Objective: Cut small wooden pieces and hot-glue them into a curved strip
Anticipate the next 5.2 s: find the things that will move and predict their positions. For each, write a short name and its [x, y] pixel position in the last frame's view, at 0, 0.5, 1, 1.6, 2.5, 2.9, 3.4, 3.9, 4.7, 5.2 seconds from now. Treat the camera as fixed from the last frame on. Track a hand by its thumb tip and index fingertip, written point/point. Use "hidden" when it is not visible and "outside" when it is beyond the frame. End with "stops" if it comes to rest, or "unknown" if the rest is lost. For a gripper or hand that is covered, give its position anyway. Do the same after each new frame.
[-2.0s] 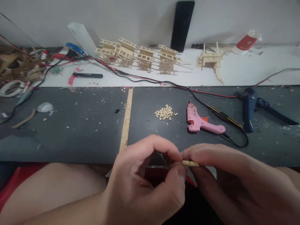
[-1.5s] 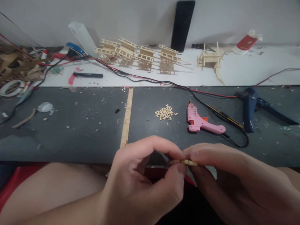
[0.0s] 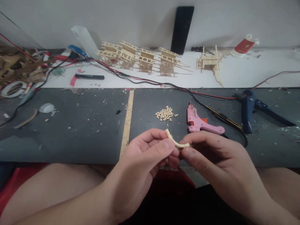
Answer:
curved segmented wooden strip: [177, 144] [184, 146] [183, 149] [184, 148] [185, 151] [187, 166] [183, 164] [181, 166] [181, 148] [185, 152]
left hand: [177, 139]/[172, 146] [190, 146]/[184, 149] [185, 144]/[188, 150] [187, 145]/[189, 146] [186, 148]/[191, 154] [187, 148]/[183, 167] [186, 148]/[182, 173] [186, 150]/[183, 177] [182, 139]/[191, 154] [193, 154]/[186, 158]
right hand: [179, 146]/[179, 150] [191, 145]/[188, 149] [191, 150]/[190, 154] [189, 152]/[188, 157] [176, 167]/[182, 163] [197, 142]/[188, 137] [188, 151]/[182, 154] [188, 154]/[181, 163] [194, 141]/[188, 142] [191, 148]/[187, 150]

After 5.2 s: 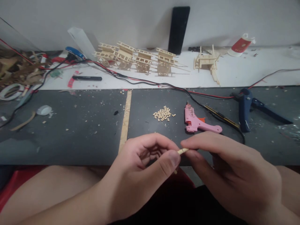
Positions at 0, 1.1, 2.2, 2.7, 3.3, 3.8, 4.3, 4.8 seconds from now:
curved segmented wooden strip: [180, 153] [175, 157] [173, 158] [175, 155] [186, 165] [185, 164] [185, 165] [188, 172]
left hand: [187, 154]/[181, 158] [173, 159]/[179, 163] [171, 158]/[178, 164] [171, 157]/[182, 164] [176, 165]/[186, 169] [178, 166]/[186, 172] [175, 168]/[183, 173] [184, 173]/[189, 178]
right hand: [187, 148]/[182, 151] [182, 153]/[178, 162] [194, 137]/[198, 168] [187, 155]/[182, 159] [194, 162]/[192, 172] [193, 162]/[192, 171] [193, 160]/[194, 173] [197, 167]/[201, 184]

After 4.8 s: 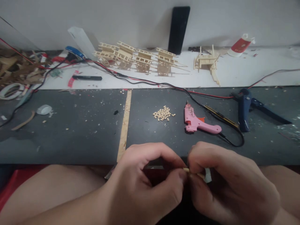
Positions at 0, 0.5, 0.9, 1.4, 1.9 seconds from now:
curved segmented wooden strip: [187, 171] [189, 174] [189, 176] [162, 135] [166, 142]
left hand: [183, 172]/[187, 177] [192, 189]/[184, 179] [191, 186]/[184, 180] [162, 135]/[161, 145] [171, 144]/[166, 145]
right hand: [196, 166]/[200, 182] [194, 168]/[198, 183] [198, 175]/[206, 188] [195, 193]/[208, 208] [177, 143]/[172, 149]

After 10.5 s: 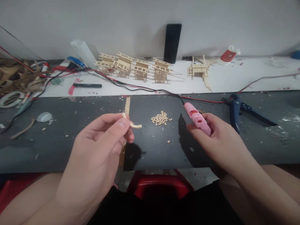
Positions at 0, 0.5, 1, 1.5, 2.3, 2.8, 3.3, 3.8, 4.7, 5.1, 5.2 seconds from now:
curved segmented wooden strip: [131, 124] [143, 134] [156, 139] [170, 151] [176, 161] [176, 161] stops
pink hot glue gun: [199, 120] [195, 121] [193, 124] stops
small cut wooden piece: [169, 141] [169, 141] [175, 144] [182, 148] [184, 160] [182, 161] [183, 160] stops
left hand: [130, 117]/[128, 121] [142, 130]/[137, 132] [157, 139]/[156, 141] [165, 154]/[171, 154] [174, 161]/[179, 164] [174, 164]/[180, 165] [173, 164]/[181, 166] stops
right hand: [191, 125]/[196, 128] [195, 126]/[195, 123] [174, 143]/[171, 149] [183, 148]/[183, 149] [187, 157]/[186, 162] [187, 159]/[186, 164] [185, 158]/[185, 163] [185, 159]/[187, 166] [185, 163]/[184, 162] [187, 160]/[186, 160] [187, 160]/[185, 165]

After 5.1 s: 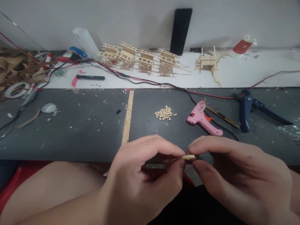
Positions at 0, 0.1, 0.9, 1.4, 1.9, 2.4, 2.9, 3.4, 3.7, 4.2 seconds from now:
left hand: [177, 158]/[188, 162] [177, 157]/[187, 162] [178, 158]/[189, 164] [178, 160]/[187, 164] [179, 159]/[189, 162] [180, 164]/[192, 169] [178, 163]/[192, 167] [180, 161]/[191, 167] [176, 158]/[188, 163] [172, 154]/[183, 158]
right hand: [194, 156]/[194, 155] [194, 156]/[193, 160] [194, 154]/[192, 161] [192, 153]/[190, 161] [190, 154]/[189, 160] [194, 158]/[193, 163] [193, 156]/[191, 162] [193, 156]/[191, 163] [198, 152]/[192, 155] [191, 153]/[187, 153]

